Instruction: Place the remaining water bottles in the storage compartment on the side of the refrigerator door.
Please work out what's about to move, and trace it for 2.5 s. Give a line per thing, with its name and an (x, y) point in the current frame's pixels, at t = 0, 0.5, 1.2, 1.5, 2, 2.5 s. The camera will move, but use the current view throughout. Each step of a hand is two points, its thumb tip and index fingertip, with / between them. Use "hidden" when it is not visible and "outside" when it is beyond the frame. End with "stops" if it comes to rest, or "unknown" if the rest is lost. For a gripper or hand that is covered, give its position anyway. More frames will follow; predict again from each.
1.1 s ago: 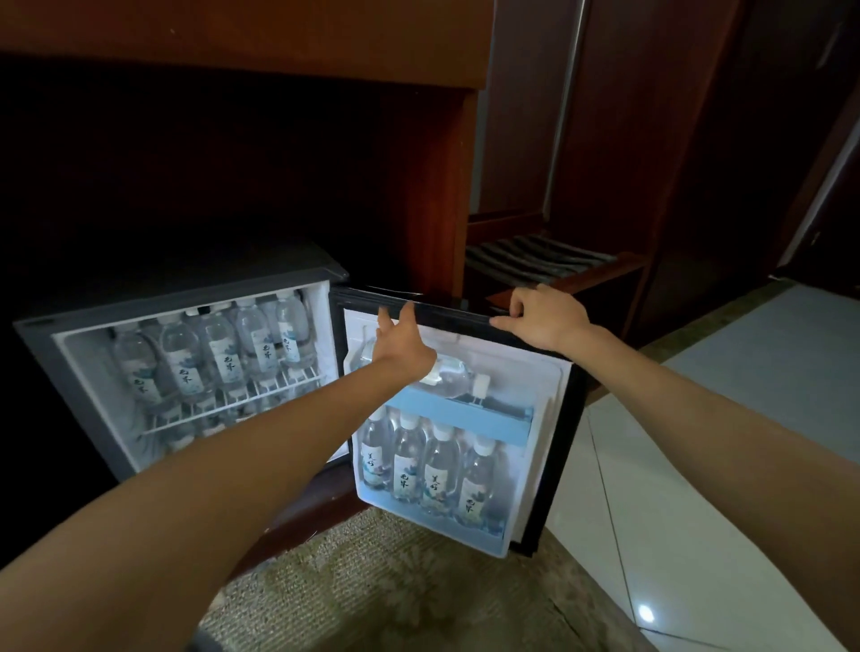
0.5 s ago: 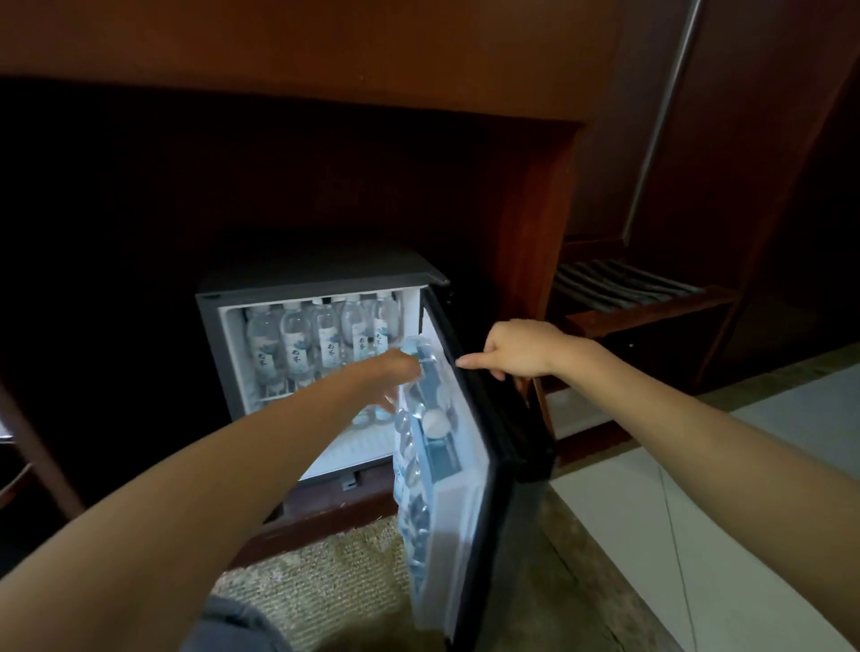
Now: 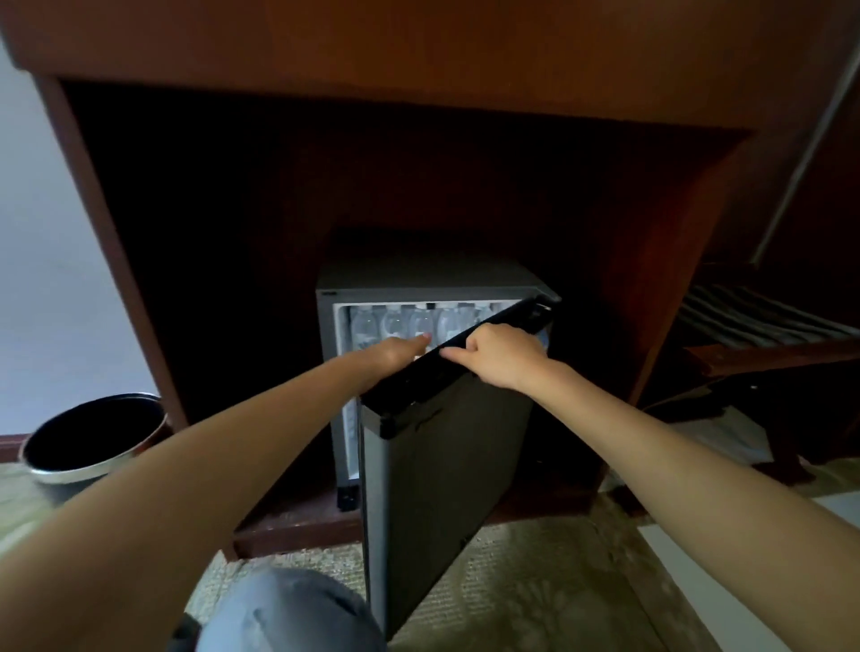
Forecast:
grey mini fridge door: (450, 450) (424, 402) (424, 387) (422, 383) (424, 389) (428, 401)
left hand: (431, 330)/(424, 353) (368, 349)/(381, 299) (335, 354)/(374, 308) (343, 357)/(373, 307) (345, 343)/(378, 300) (366, 362)/(393, 305)
right hand: (439, 344)/(481, 368) (408, 310)/(411, 335) (405, 296)/(403, 318) (406, 295)/(404, 315) (405, 306)/(398, 324) (413, 320)/(415, 323)

